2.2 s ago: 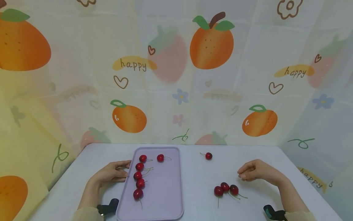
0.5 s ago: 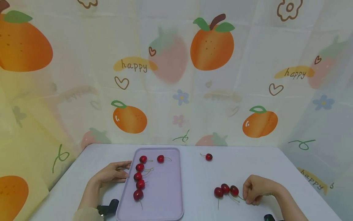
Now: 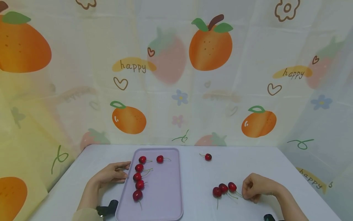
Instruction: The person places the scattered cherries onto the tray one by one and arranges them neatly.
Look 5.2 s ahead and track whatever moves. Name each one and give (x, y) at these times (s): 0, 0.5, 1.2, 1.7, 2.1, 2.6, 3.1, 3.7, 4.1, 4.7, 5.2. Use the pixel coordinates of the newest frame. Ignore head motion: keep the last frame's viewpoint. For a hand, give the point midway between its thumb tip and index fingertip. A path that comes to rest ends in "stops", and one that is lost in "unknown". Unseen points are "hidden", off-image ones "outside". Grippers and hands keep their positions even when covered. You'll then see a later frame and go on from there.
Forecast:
red cherry with stem: (232, 187) (231, 183) (229, 173) (217, 159) (202, 155) (183, 153) (168, 157) (163, 166) stops
right hand: (241, 196) (242, 187) (237, 175) (225, 163) (210, 158) (190, 154) (175, 157) (168, 164) (168, 163) (168, 163) (171, 156)

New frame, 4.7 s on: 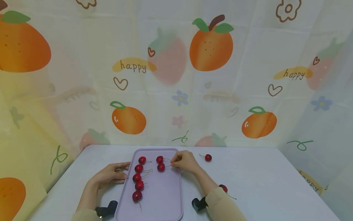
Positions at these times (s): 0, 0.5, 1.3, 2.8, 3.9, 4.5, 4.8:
red cherry with stem: (223, 188) (223, 188) (223, 188) (223, 190) (216, 184) (216, 180) (214, 175)
right hand: (168, 163) (171, 157) (211, 153) (231, 197) (226, 183) (226, 180) (224, 176)

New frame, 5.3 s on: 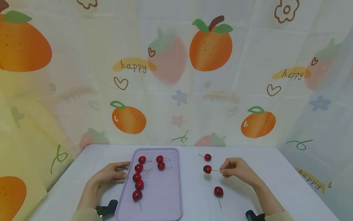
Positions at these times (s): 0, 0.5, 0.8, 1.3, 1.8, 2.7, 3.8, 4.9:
red cherry with stem: (207, 169) (195, 164) (187, 163) (174, 162) (164, 165) (160, 174) stops
right hand: (217, 171) (204, 166) (196, 164) (184, 162) (173, 165) (168, 172) (171, 166) (209, 170)

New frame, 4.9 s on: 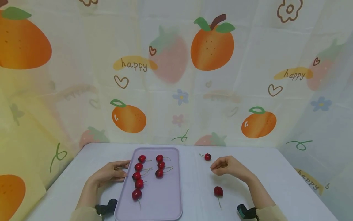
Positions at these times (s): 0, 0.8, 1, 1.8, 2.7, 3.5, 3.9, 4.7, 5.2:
red cherry with stem: (218, 192) (218, 192) (218, 192) (218, 191) (209, 174) (184, 172) (172, 176) (162, 182) (159, 184)
right hand: (209, 170) (216, 187) (215, 190) (214, 190) (203, 172) (180, 169) (168, 173) (158, 179) (157, 180)

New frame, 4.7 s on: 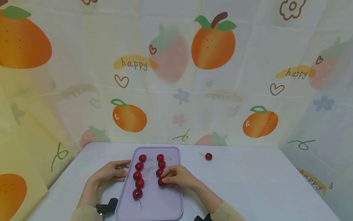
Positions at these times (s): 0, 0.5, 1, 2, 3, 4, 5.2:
right hand: (159, 178) (157, 180) (158, 179) (169, 172) (203, 149) (204, 155) (201, 151)

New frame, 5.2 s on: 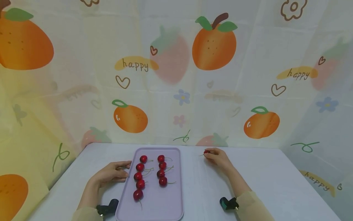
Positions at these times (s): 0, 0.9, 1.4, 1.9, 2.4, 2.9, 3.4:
red cherry with stem: (207, 153) (188, 163) (180, 173) (170, 186) (164, 192) (163, 196) (163, 195)
right hand: (202, 152) (186, 161) (176, 171) (166, 183) (161, 189) stops

